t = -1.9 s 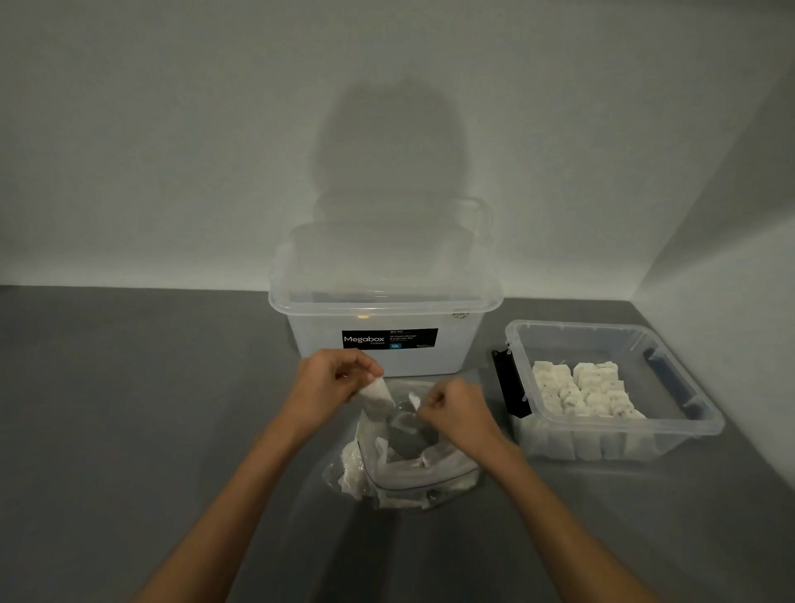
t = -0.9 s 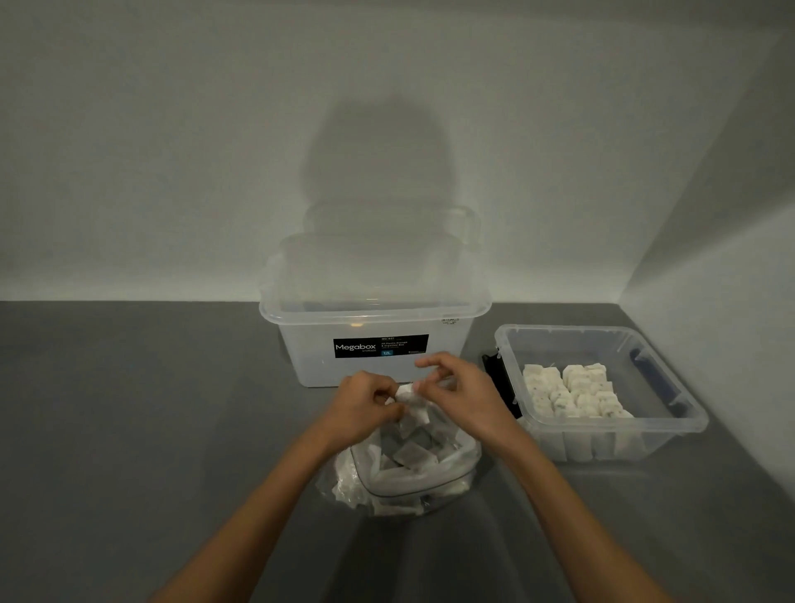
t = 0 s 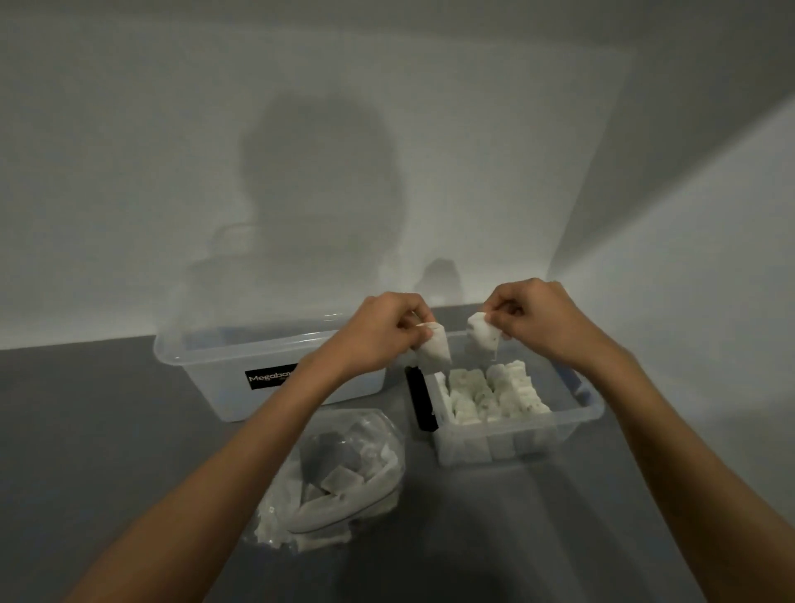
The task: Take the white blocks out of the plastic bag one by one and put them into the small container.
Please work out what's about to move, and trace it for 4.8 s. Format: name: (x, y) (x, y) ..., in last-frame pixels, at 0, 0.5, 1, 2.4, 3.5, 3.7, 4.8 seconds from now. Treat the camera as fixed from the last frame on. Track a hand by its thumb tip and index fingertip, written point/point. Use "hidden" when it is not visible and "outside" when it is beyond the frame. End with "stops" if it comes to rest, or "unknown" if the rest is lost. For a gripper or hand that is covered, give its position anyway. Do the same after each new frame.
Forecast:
white tea-bag-like block: (432, 347) (503, 400) (501, 417) hidden hidden hidden hidden
white tea-bag-like block: (484, 333) (532, 400) hidden hidden hidden hidden hidden
white tea-bag-like block: hidden hidden hidden hidden (311, 414) (296, 416) (314, 372)
left hand: (429, 330)/(430, 330) (500, 391)/(505, 382) (500, 413)/(493, 401) (308, 450)/(319, 445) (318, 427)/(318, 419) (300, 423)/(303, 421) (324, 382)/(331, 377)
right hand: (487, 314)/(482, 319) (539, 385)/(528, 391) (522, 410)/(509, 399) (347, 464)/(343, 457) (348, 404)/(336, 403) (335, 449)/(320, 457) (352, 383)/(352, 382)

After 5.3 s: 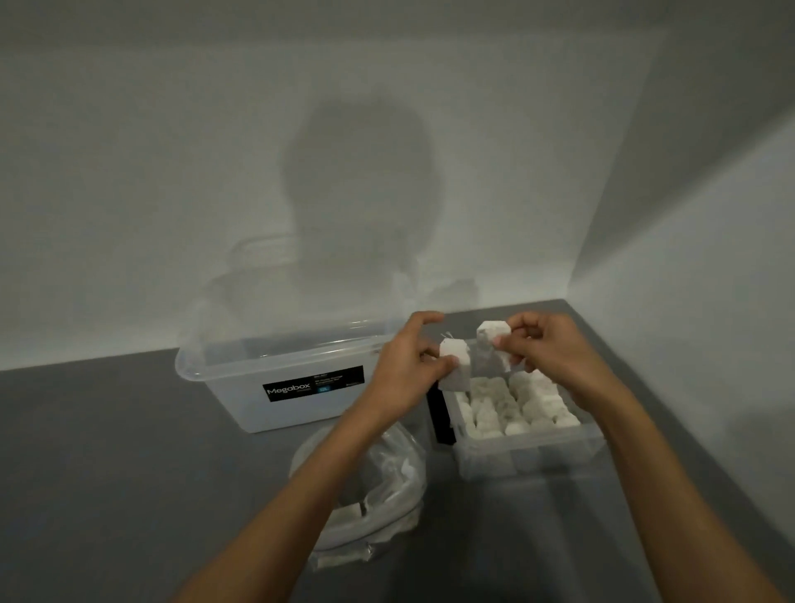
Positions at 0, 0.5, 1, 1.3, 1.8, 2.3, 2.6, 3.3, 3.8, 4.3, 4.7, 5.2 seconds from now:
white tea-bag-like block: (455, 363) (501, 391) hidden hidden hidden hidden hidden hidden hidden hidden hidden hidden
white tea-bag-like block: (493, 344) (510, 412) hidden hidden hidden hidden hidden hidden hidden hidden hidden hidden
white tea-bag-like block: hidden hidden hidden hidden hidden hidden hidden (344, 439) (327, 434) (315, 417) (368, 405) (454, 332)
white tea-bag-like block: hidden hidden hidden hidden hidden hidden hidden hidden hidden (353, 436) (394, 399) (448, 306)
left hand: (457, 357)/(449, 318) (489, 415)/(493, 406) (482, 421)/(486, 409) (489, 427)/(480, 407) (449, 354)/(454, 337) (336, 448)/(343, 433) (323, 458)/(333, 443) (333, 414)/(336, 413) (300, 415)/(312, 419) (294, 407)/(308, 411) (376, 389)/(370, 395) (439, 314)/(433, 328)
right hand: (494, 343)/(497, 340) (521, 423)/(511, 415) (501, 425)/(497, 409) (505, 429)/(504, 416) (463, 336)/(466, 337) (357, 461)/(353, 460) (353, 509)/(353, 502) (354, 448)/(357, 443) (334, 502)/(340, 499) (360, 423)/(362, 425) (369, 380)/(367, 380) (464, 298)/(465, 302)

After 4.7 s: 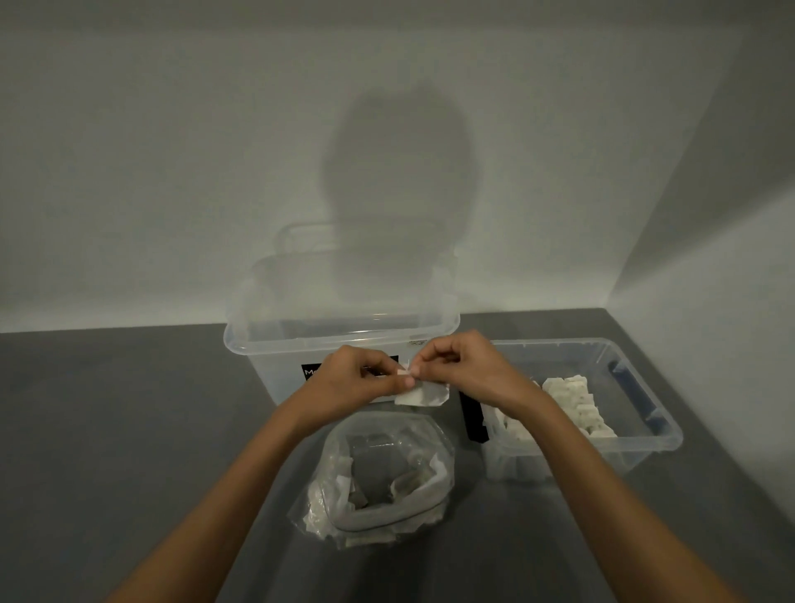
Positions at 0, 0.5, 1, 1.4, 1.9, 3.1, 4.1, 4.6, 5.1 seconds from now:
white tea-bag-like block: (407, 394) (497, 331) (522, 358) (506, 390) (502, 393) hidden (498, 393) stops
white tea-bag-like block: (432, 392) (499, 301) (551, 324) (529, 383) (524, 387) hidden (521, 388) stops
white tea-bag-like block: hidden hidden hidden hidden hidden hidden (404, 466) (391, 423) (365, 426)
left hand: (417, 379)/(409, 385) (484, 311)/(478, 324) (513, 343)/(519, 339) (503, 368)/(513, 372) (495, 360)/(505, 355) (435, 395)/(434, 397) (391, 453)/(395, 441) (398, 428)/(394, 408) (367, 409)/(368, 407)
right hand: (410, 370)/(408, 370) (512, 297)/(513, 301) (563, 316)/(561, 313) (544, 367)/(531, 369) (535, 363)/(529, 368) (441, 342)/(434, 348) (409, 447)/(400, 419) (388, 449)/(398, 429) (392, 470)/(394, 459)

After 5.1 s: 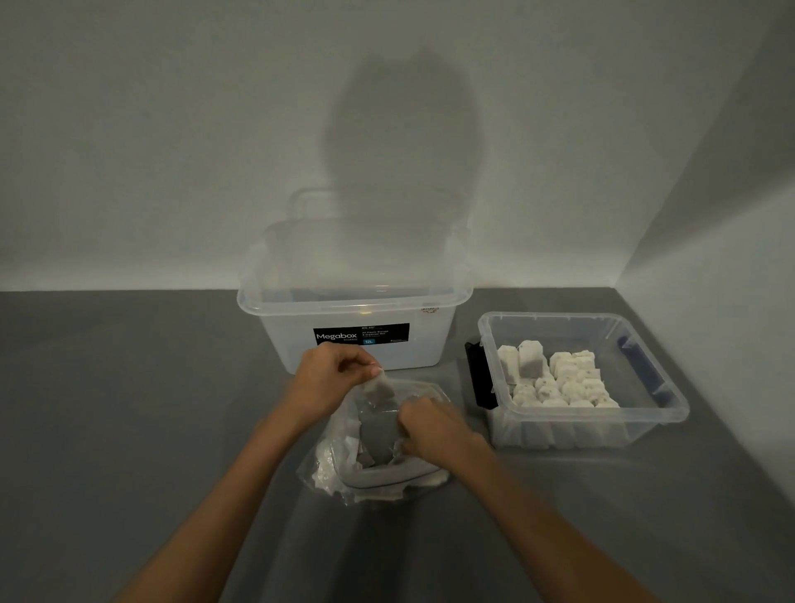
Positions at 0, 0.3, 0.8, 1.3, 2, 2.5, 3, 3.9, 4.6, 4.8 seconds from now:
white tea-bag-like block: (376, 388) (366, 385) (360, 365) (391, 353) (440, 333) (523, 324) (561, 352) hidden (553, 357) (553, 357)
white tea-bag-like block: hidden hidden (393, 368) (405, 342) (452, 325) (558, 304) (590, 351) hidden (580, 357) (580, 357)
left hand: (378, 371)/(380, 370) (349, 369)/(361, 370) (364, 351)/(365, 358) (402, 347)/(395, 355) (448, 329)/(453, 320) (544, 313)/(532, 315) (563, 340)/(565, 334) (540, 354)/(548, 338) (551, 310)/(546, 310) (479, 319)/(477, 323)
right hand: (400, 432)/(402, 423) (400, 444)/(403, 436) (415, 377)/(412, 376) (431, 349)/(427, 339) (470, 309)/(458, 308) (564, 286)/(559, 278) (601, 327)/(590, 333) (585, 342)/(578, 344) (583, 304)/(576, 315) (515, 303)/(504, 310)

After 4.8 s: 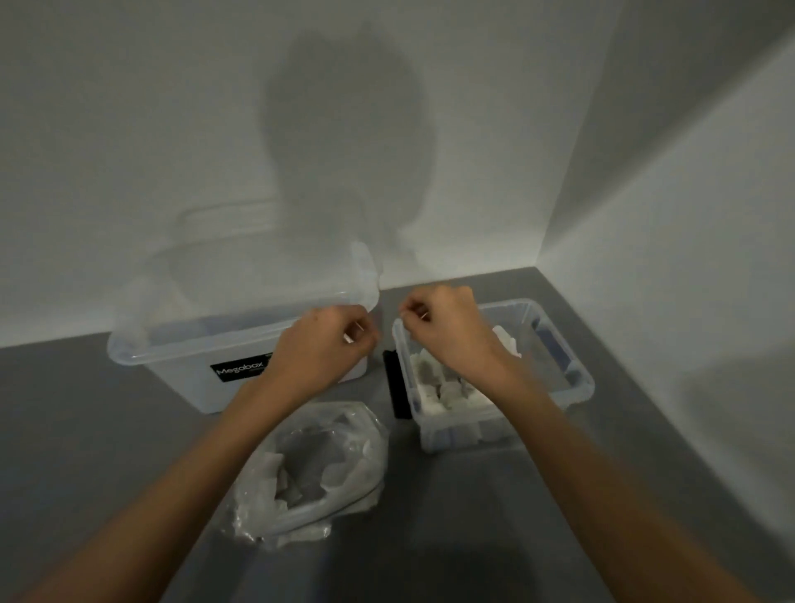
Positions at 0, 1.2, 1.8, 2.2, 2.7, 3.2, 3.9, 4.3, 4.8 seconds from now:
white tea-bag-like block: hidden hidden (280, 428) (260, 398) (265, 401) (356, 349) (483, 351) stops
white tea-bag-like block: hidden hidden (309, 415) (315, 414) (320, 376) (439, 310) (501, 346) (497, 349) (503, 349)
left hand: (375, 333)/(376, 336) (251, 474)/(239, 463) (283, 442)/(283, 405) (253, 389)/(255, 376) (268, 381)/(271, 374) (356, 324)/(357, 324) (472, 334)/(473, 337) (472, 337)/(471, 335) (468, 327)/(459, 326)
right hand: (411, 309)/(403, 318) (273, 467)/(273, 463) (299, 409)/(301, 405) (316, 413)/(318, 393) (325, 386)/(331, 357) (460, 293)/(449, 295) (515, 326)/(503, 333) (505, 328)/(498, 329) (515, 309)/(506, 314)

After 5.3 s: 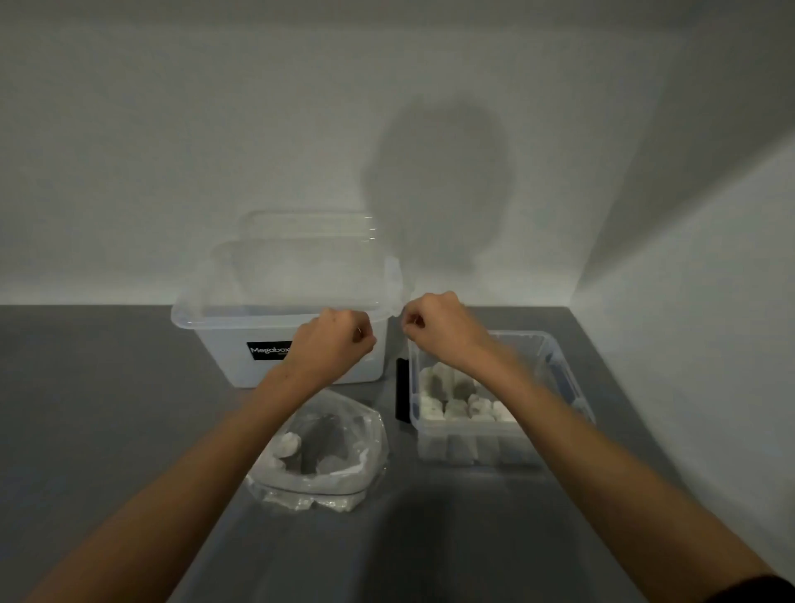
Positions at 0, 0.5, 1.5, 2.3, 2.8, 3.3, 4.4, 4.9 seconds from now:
white tea-bag-like block: hidden hidden hidden (312, 402) (276, 414) (275, 406) (451, 348) (445, 378)
white tea-bag-like block: hidden hidden hidden hidden hidden hidden (489, 343) (481, 374)
left hand: (370, 334)/(367, 337) (280, 407)/(276, 386) (285, 412)/(284, 389) (312, 416)/(315, 391) (272, 402)/(278, 396) (267, 393)/(274, 395) (438, 331)/(442, 335) (431, 348)/(435, 352)
right hand: (416, 322)/(411, 334) (299, 436)/(298, 440) (276, 441)/(287, 435) (311, 405)/(312, 388) (325, 445)/(320, 442) (330, 460)/(334, 452) (502, 325)/(495, 324) (495, 350)/(486, 355)

